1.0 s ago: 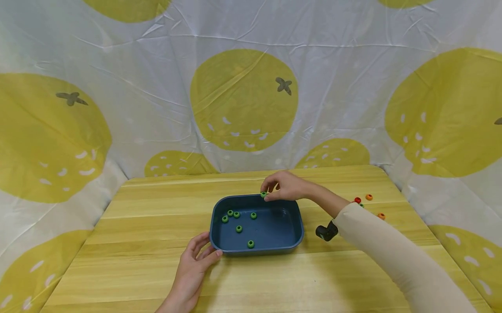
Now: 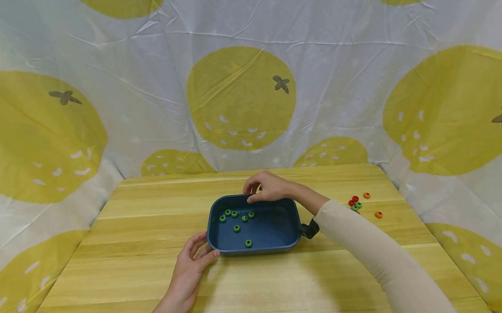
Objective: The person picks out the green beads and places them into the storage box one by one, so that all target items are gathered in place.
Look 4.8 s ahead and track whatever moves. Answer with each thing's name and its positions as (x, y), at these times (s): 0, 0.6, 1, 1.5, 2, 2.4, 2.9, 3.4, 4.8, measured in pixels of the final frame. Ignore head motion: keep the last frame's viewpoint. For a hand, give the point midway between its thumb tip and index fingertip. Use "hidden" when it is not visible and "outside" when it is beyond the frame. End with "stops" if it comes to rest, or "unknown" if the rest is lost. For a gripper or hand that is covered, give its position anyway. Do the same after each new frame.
green bead: (358, 205) (358, 205) (358, 205) (358, 205) (358, 205) (358, 205) (358, 205) (358, 204) (352, 193)
right hand: (241, 199) (254, 198) (269, 195) (294, 191) (323, 189) (341, 189) (353, 199) (355, 205) (346, 196)

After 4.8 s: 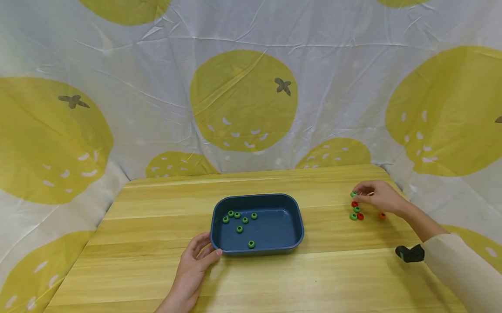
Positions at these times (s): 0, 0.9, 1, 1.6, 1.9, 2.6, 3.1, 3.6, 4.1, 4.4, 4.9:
green bead: (354, 194) (326, 190) (323, 190) (305, 189) (295, 188) (264, 189) (244, 194) (284, 217) stops
right hand: (349, 197) (321, 194) (319, 194) (300, 193) (290, 192) (259, 193) (239, 197) (240, 196) (255, 193) (267, 191) (285, 190)

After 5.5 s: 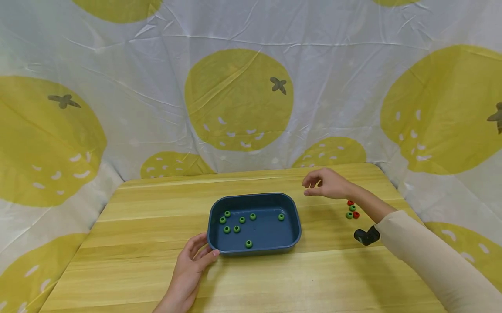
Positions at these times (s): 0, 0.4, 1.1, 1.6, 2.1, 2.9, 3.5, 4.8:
green bead: (352, 209) (352, 209) (352, 209) (352, 209) (352, 209) (353, 207) (350, 202) (303, 188)
right hand: (299, 191) (311, 192) (337, 199) (347, 205) (349, 208) (348, 210) (345, 205) (299, 192)

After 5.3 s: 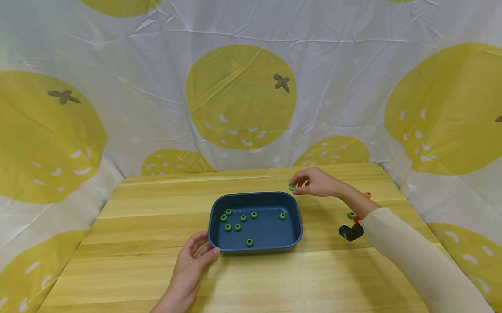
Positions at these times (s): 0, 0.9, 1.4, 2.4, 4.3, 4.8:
green bead: (292, 187) (256, 192) (237, 198) (236, 211) stops
right hand: (287, 190) (251, 196) (232, 200) (245, 199) (318, 193) (340, 202)

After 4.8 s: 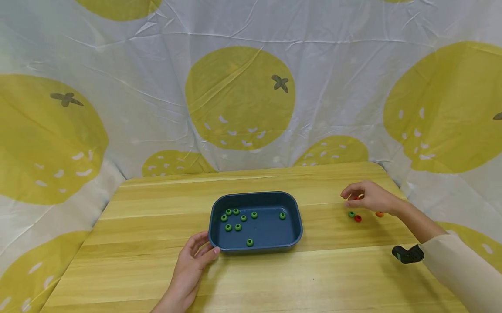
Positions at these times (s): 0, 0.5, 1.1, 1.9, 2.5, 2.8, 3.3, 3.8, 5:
green bead: (351, 214) (351, 214) (351, 214) (348, 207) (335, 199) (326, 196) (310, 194) (294, 192) (250, 200)
right hand: (340, 202) (349, 211) (346, 217) (344, 210) (331, 202) (322, 199) (306, 198) (289, 196) (244, 203)

